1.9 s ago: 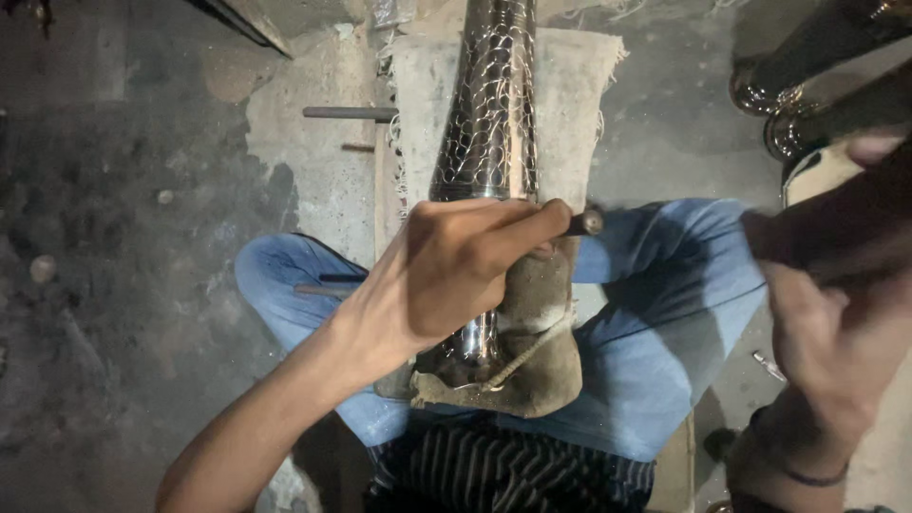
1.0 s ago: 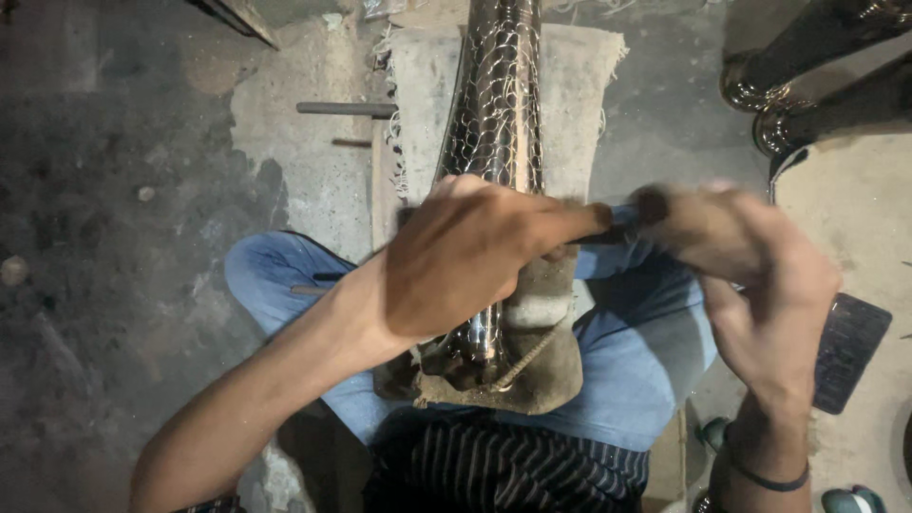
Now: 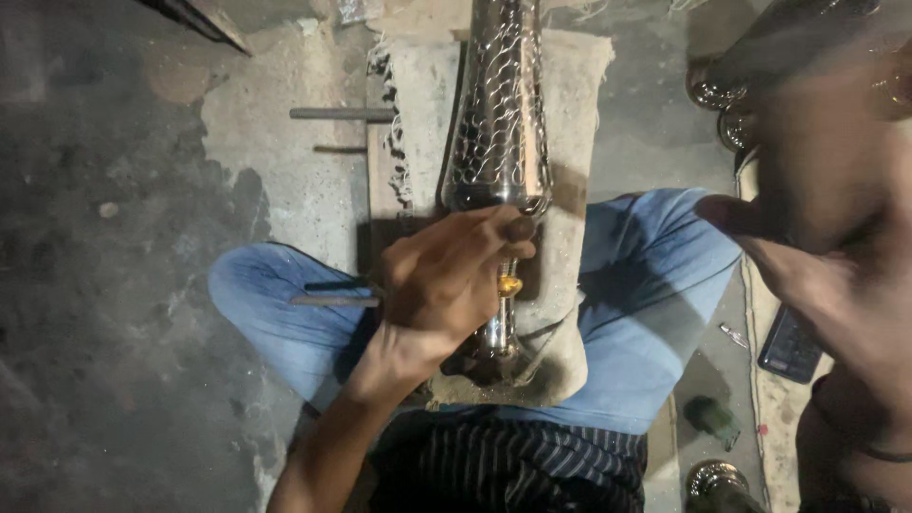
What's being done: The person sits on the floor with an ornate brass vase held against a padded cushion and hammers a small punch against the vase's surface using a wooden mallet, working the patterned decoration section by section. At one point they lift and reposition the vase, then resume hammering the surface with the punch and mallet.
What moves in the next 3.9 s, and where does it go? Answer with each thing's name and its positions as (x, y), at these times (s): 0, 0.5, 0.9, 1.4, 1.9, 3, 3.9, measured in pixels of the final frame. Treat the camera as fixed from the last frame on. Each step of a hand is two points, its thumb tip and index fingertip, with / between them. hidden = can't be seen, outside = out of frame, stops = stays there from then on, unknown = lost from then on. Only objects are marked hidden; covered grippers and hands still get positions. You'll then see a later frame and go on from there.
small metal punch: (519, 229) (551, 225) (578, 220) (612, 215) (620, 220) (493, 220) hidden
wooden mallet stick: (819, 150) (678, 192) (770, 216) (735, 239) (833, 218) (703, 131) (619, 166)
ornate engraved brass vase: (499, 157) (499, 157) (503, 158) (494, 128) stops
left hand: (511, 239)/(517, 225) (501, 258)/(535, 234) (479, 194)/(489, 190) (565, 219)/(611, 201) (559, 204)/(617, 201) (506, 226)/(500, 204) (527, 226)/(536, 216)
right hand: (758, 239)/(786, 136) (771, 219)/(729, 124) (719, 253)/(758, 213) (665, 263)/(694, 252) (757, 231)/(784, 184) (687, 120)/(664, 61) (698, 187)/(631, 88)

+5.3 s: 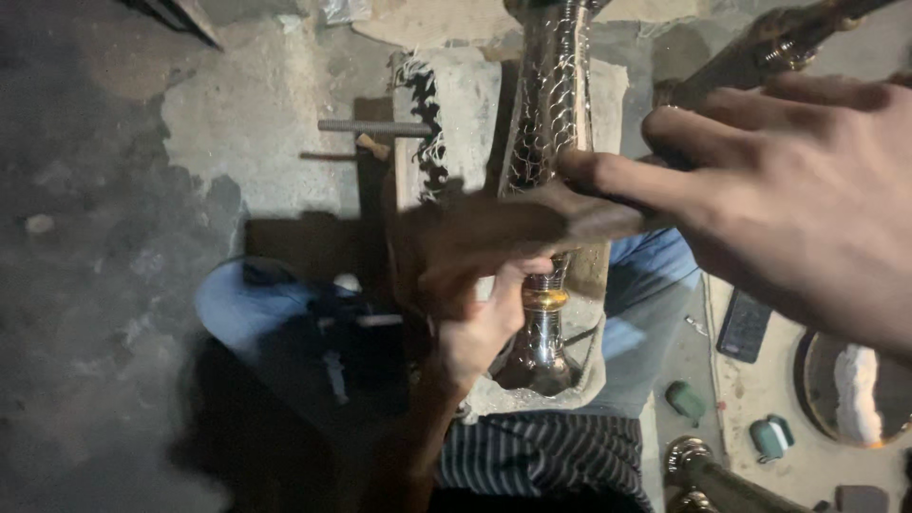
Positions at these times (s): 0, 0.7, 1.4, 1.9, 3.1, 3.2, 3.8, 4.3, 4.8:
small metal punch: hidden hidden (531, 233) (508, 231) (486, 242) (494, 242) (496, 239) (491, 242) (486, 241)
wooden mallet stick: (549, 231) (506, 248) (807, 123) (479, 152) (418, 170) (484, 200) (473, 166) (463, 138) (479, 199)
left hand: (509, 247)/(509, 221) (530, 253)/(534, 244) (512, 229)/(544, 245) (525, 247)/(519, 247) (509, 251)/(507, 248) (514, 258)/(514, 252) (506, 240)/(517, 243) (511, 253)/(519, 257) (500, 264)/(502, 251)
right hand: (674, 184)/(590, 147) (678, 193)/(576, 152) (688, 177)/(698, 142) (594, 157)/(534, 103) (580, 133)/(485, 126) (626, 144)/(521, 122) (635, 140)/(601, 77) (618, 156)/(552, 132) (587, 142)/(516, 101)

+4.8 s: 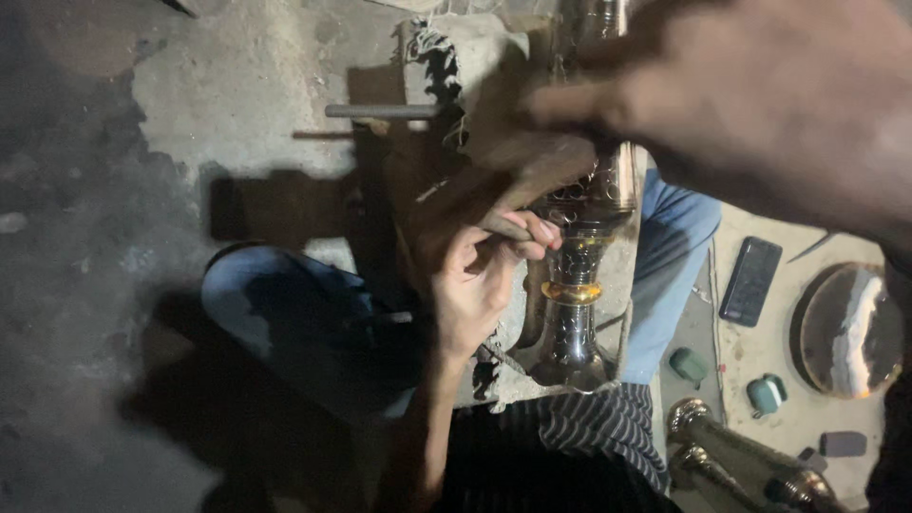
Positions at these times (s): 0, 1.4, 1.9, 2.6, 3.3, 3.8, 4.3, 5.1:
small metal punch: (510, 228) (731, 195) (719, 215) (736, 180) (717, 169) (700, 159) (725, 184) (725, 215)
wooden mallet stick: (506, 185) (732, 205) (808, 220) (898, 187) (752, 174) (734, 182) (786, 197) (738, 229)
left hand: (526, 251)/(528, 238) (678, 197)/(798, 161) (655, 211)/(761, 190) (673, 158)/(746, 148) (596, 202)/(643, 195) (693, 200)/(743, 152) (661, 196)/(774, 150) (666, 200)/(761, 185)
right hand: (627, 118)/(548, 73) (667, 234)/(683, 218) (724, 236)/(788, 207) (793, 244)/(858, 168) (872, 238)/(848, 141) (674, 222)/(713, 197) (721, 219)/(782, 181) (698, 240)/(762, 208)

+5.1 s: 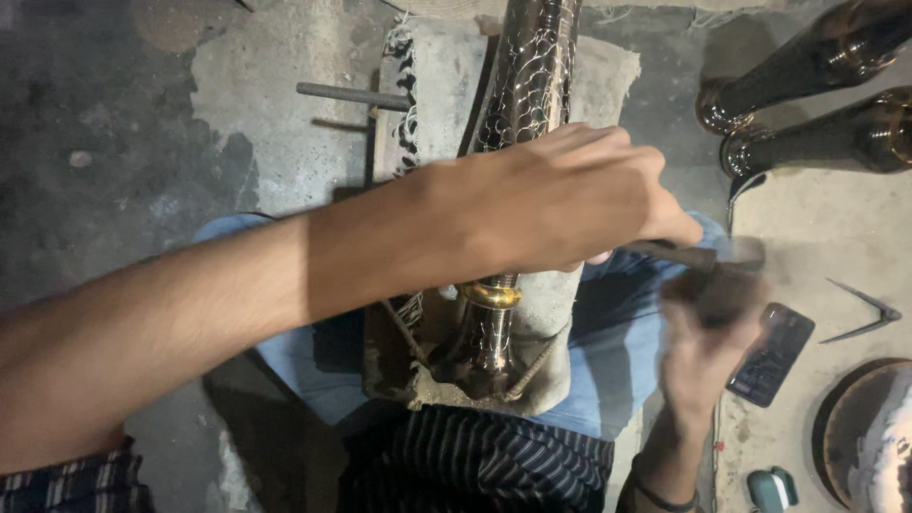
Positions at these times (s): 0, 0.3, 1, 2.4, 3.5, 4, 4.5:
small metal punch: (667, 254) (657, 259) (660, 220) (658, 261) (649, 227) (633, 232) (661, 275)
wooden mallet stick: (724, 285) (745, 300) (742, 248) (807, 310) (896, 251) (880, 258) (781, 305)
left hand: (609, 229)/(710, 229) (598, 239)/(678, 252) (592, 220)/(707, 181) (598, 247)/(721, 251) (586, 184)/(649, 198) (574, 210)/(620, 212) (608, 238)/(672, 248)
right hand: (678, 289)/(755, 267) (652, 302)/(731, 264) (697, 273)/(754, 247) (688, 312)/(764, 277) (795, 273)/(896, 197) (789, 288)/(868, 211) (733, 316)/(837, 282)

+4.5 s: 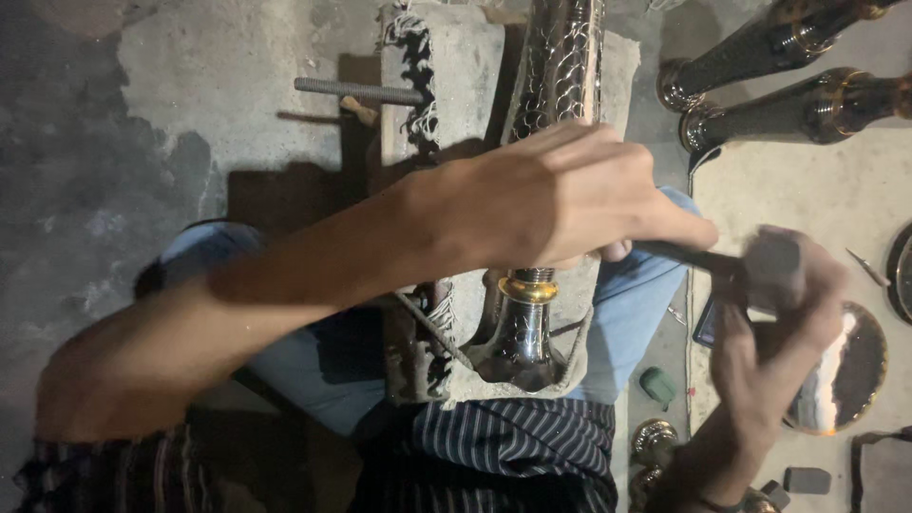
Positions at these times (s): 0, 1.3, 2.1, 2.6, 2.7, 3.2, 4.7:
small metal punch: (684, 255) (657, 213) (637, 198) (666, 249) (670, 252) (626, 101) (599, 188)
wooden mallet stick: (772, 271) (857, 203) outside (781, 268) (829, 287) (724, 294) hidden
left hand: (632, 225)/(691, 230) (596, 195)/(649, 201) (569, 193)/(624, 193) (590, 223)/(695, 229) (590, 225)/(710, 226) (620, 156)/(667, 68) (562, 196)/(587, 186)
right hand: (729, 283)/(821, 247) (806, 256)/(875, 190) (836, 244)/(859, 202) (767, 277)/(819, 237) (761, 283)/(849, 242) (664, 268)/(723, 247) (847, 219)/(866, 161)

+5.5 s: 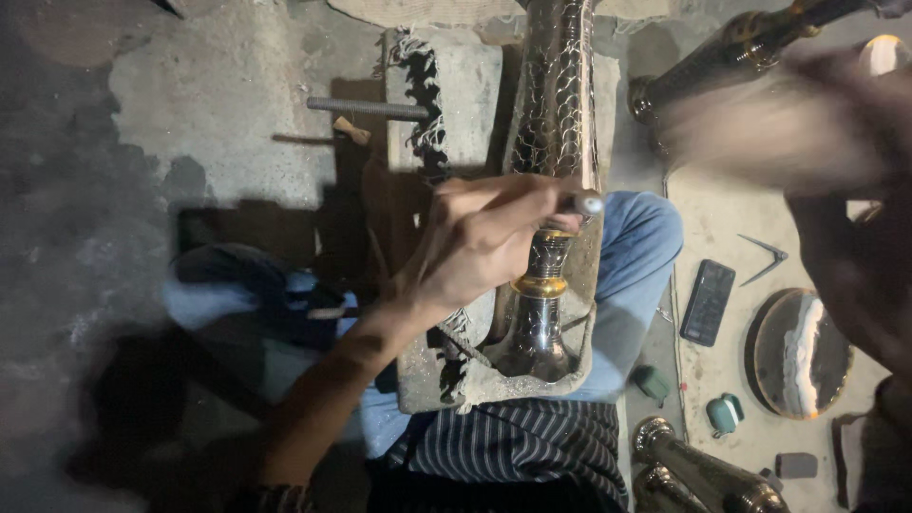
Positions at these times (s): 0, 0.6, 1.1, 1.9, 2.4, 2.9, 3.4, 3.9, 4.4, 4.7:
small metal punch: (576, 205) (636, 245) (644, 263) (620, 187) (620, 215) (608, 219) (569, 202) (525, 183) (479, 190) (487, 188)
wooden mallet stick: (770, 140) (757, 250) (786, 293) (701, 261) (846, 245) (802, 201) (816, 155) (691, 119) (541, 66) (552, 125)
left hand: (538, 202)/(566, 203) (572, 202)/(639, 222) (590, 214)/(666, 241) (593, 208)/(637, 187) (573, 215)/(646, 193) (562, 212)/(611, 212) (564, 215)/(587, 196) (535, 190)/(554, 188) (511, 199)/(515, 199) (502, 204)/(510, 200)
right hand: (791, 215)/(817, 165) (760, 260)/(786, 205) (773, 292)/(856, 259) (650, 274)/(676, 252) (793, 246)/(819, 203) (817, 212)/(806, 191) (804, 198)/(802, 166) (796, 109)/(729, 71) (732, 61)/outside (675, 58)/(564, 22)

